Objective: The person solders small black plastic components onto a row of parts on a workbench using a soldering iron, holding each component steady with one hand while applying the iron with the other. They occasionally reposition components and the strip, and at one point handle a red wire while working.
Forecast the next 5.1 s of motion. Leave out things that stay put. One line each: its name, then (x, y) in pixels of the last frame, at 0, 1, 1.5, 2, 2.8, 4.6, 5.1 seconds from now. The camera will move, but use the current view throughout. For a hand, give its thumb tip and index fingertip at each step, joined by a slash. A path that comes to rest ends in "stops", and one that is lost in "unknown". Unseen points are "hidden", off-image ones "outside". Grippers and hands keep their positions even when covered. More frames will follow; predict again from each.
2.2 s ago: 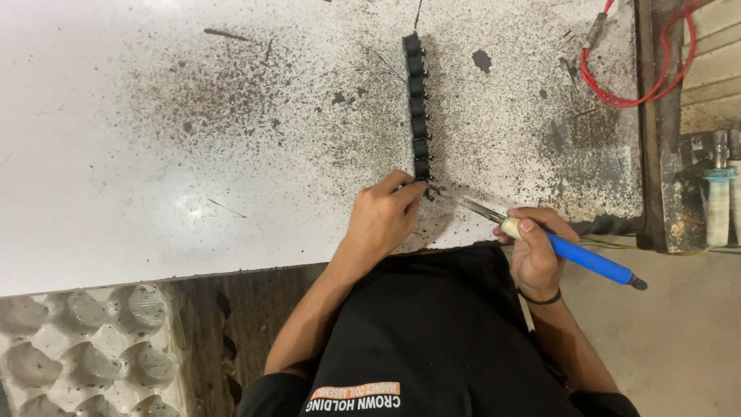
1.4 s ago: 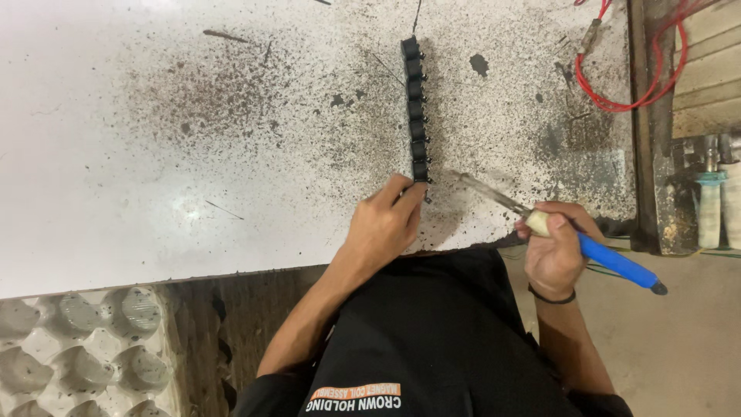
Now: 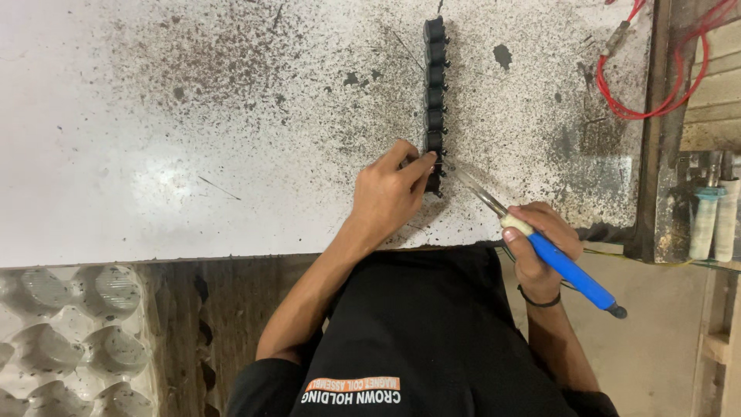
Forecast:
blue-handled soldering iron: (542, 246) (545, 242) (579, 249) outside outside hidden hidden
left hand: (427, 169)/(435, 155) (426, 166)/(434, 155) (423, 161)/(423, 147) (389, 154)/(393, 146) (315, 194)/(313, 194) (325, 242)/(325, 230) (331, 241)/(331, 222)
right hand: (510, 229)/(516, 210) (516, 227)/(517, 208) (569, 227)/(566, 211) outside (732, 226)/outside unknown

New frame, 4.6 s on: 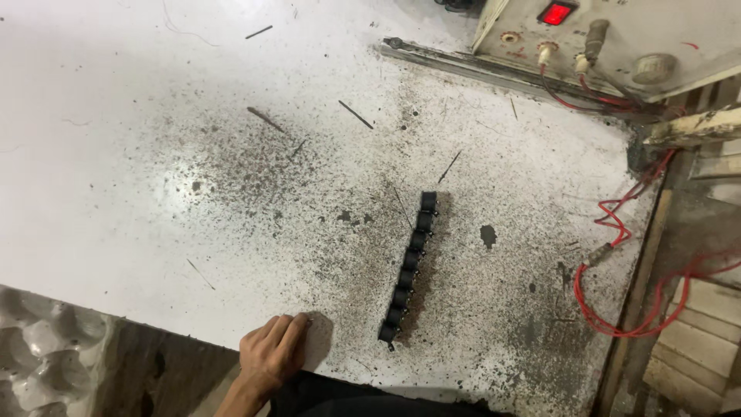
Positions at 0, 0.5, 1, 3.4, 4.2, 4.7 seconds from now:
test probe with red wires: (625, 334) (625, 334) (579, 271) (531, 279) (504, 352) (506, 340)
left hand: (300, 327)/(303, 317) (305, 328)/(310, 312) (322, 310)/(326, 301) (338, 285)/(338, 283) (338, 281)/(336, 279) (337, 281)/(333, 278)

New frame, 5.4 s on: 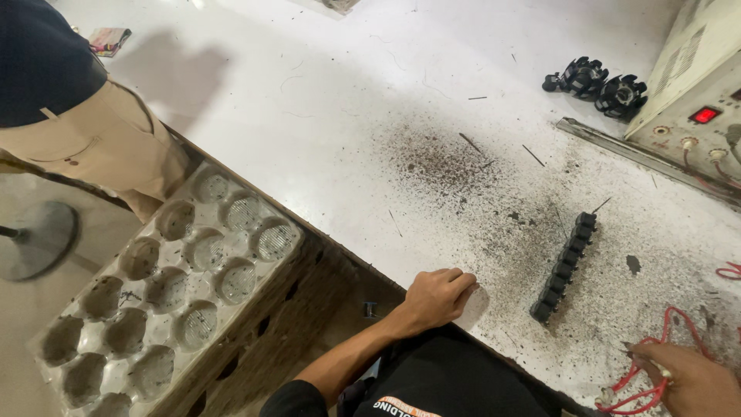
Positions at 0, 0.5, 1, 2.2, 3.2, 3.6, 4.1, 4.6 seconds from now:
test probe with red wires: (658, 368) (664, 381) (609, 364) (597, 357) (604, 345) (614, 343) (610, 328) (619, 314)
left hand: (476, 289)/(471, 285) (467, 290)/(470, 283) (464, 292)/(466, 289) (467, 294)/(468, 289) (464, 294)/(464, 290) (463, 296)/(463, 292) (467, 300)/(454, 301) (467, 301)/(453, 302)
right hand: (630, 360)/(637, 348) (640, 378)/(641, 359) (581, 356)/(584, 345) (571, 350)/(574, 338) (575, 336)/(578, 325) (587, 338)/(592, 325) (580, 320)/(582, 309) (595, 308)/(596, 297)

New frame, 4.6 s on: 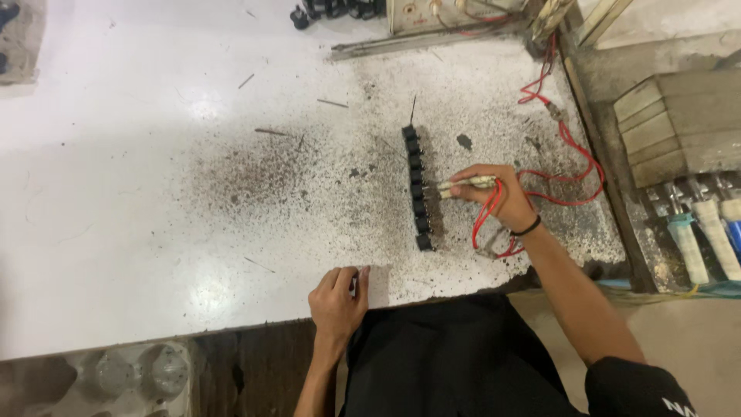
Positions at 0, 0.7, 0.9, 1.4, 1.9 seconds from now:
test probe with red wires: (475, 183) (482, 171) (469, 170) (478, 153) (468, 152)
right hand: (456, 192)/(453, 181) (460, 180)/(458, 169) (451, 177)/(448, 166) (459, 163)/(454, 151) (444, 161)/(441, 149)

